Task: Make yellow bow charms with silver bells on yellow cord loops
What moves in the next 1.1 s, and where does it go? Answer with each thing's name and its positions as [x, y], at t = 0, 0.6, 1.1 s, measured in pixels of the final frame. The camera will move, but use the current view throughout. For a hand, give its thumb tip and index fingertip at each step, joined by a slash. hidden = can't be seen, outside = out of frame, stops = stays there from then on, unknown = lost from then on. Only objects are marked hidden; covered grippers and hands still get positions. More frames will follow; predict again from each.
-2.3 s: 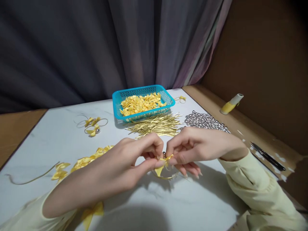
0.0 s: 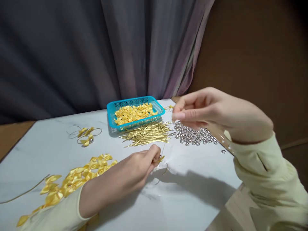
yellow bow charm with silver bell and loop: [160, 161] [167, 175] [168, 183]
thin yellow cord: [166, 140] [170, 128] [176, 121]
left hand: [149, 165]/[155, 168] [162, 175]/[166, 182] [157, 182]/[176, 188]
right hand: [171, 118]/[177, 126] [166, 91]/[172, 92] [175, 82]/[177, 82]

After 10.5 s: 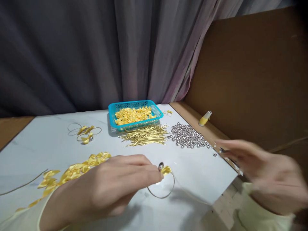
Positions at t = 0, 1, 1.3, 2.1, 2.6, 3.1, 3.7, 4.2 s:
yellow bow charm with silver bell and loop: [163, 173] [163, 181] [162, 178] [162, 179] [160, 178] [160, 176] [160, 169] [160, 168]
thin yellow cord: hidden [184, 179] [177, 181] [178, 172] [178, 163] [179, 163] [172, 170] [156, 192]
left hand: [139, 174]/[165, 181] [143, 181]/[167, 200] [137, 179]/[162, 188] [135, 182]/[164, 191] [136, 182]/[163, 192] [136, 176]/[163, 186] [143, 174]/[167, 179] [147, 175]/[169, 177]
right hand: [226, 188]/[218, 190] [207, 188]/[205, 186] [189, 185]/[188, 189] [198, 167]/[188, 175] [203, 163]/[187, 156] [205, 164]/[190, 160] [192, 171]/[177, 169] [181, 178]/[165, 173]

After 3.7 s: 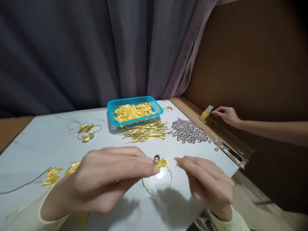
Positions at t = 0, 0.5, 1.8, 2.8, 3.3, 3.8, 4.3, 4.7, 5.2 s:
yellow bow charm with silver bell and loop: [159, 167] [159, 165] [155, 162] [144, 139] [105, 104] [119, 117] [131, 130] [133, 131] [136, 133]
thin yellow cord: [172, 166] [156, 189] [162, 172] hidden hidden hidden [144, 159] [142, 154] [145, 149]
left hand: [141, 172]/[166, 177] [146, 173]/[168, 175] [146, 167]/[166, 165] [133, 144]/[141, 140] [103, 109]/[102, 104] [112, 119]/[112, 115] [123, 133]/[127, 128] [125, 135]/[129, 127] [133, 134]/[130, 128]
right hand: [193, 167]/[177, 165] [181, 173]/[165, 169] [175, 190]/[160, 186] unknown

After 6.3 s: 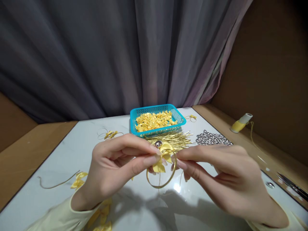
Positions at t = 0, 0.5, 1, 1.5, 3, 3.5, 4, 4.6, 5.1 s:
yellow bow charm with silver bell and loop: [163, 158] [162, 159] [162, 160] [162, 161] [166, 175] [168, 178] [166, 170] [167, 172] [165, 169]
thin yellow cord: [178, 187] [180, 194] [179, 193] [179, 193] [180, 185] [182, 190] [180, 192] [181, 190] [181, 188]
left hand: [157, 158]/[157, 154] [160, 158]/[158, 156] [155, 160]/[157, 157] [155, 162]/[158, 157] [159, 178]/[170, 178] [163, 180]/[169, 180] [162, 171]/[163, 170] [165, 170]/[160, 168] [163, 168]/[161, 164]
right hand: [181, 164]/[177, 169] [182, 166]/[180, 173] [181, 166]/[180, 173] [182, 167]/[180, 174] [177, 168]/[181, 180] [182, 167]/[183, 184] [171, 169]/[177, 181] [176, 166]/[180, 181] [177, 163]/[179, 178]

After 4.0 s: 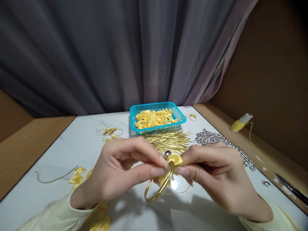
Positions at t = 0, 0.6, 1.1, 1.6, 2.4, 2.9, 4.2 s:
yellow bow charm with silver bell and loop: [168, 169] [169, 170] [168, 167] [167, 164] [160, 154] [166, 161] [170, 187]
thin yellow cord: [183, 191] [184, 190] [184, 187] [177, 197] [156, 181] [160, 185] [157, 201]
left hand: [165, 170]/[167, 169] [168, 168]/[164, 167] [165, 166]/[163, 163] [164, 162]/[161, 160] [156, 154]/[155, 153] [167, 160]/[161, 159] [169, 181]/[175, 184]
right hand: [174, 168]/[179, 179] [178, 165]/[182, 180] [180, 162]/[181, 177] [171, 166]/[173, 180] [172, 167]/[180, 190] [170, 166]/[179, 185] [175, 171]/[184, 184]

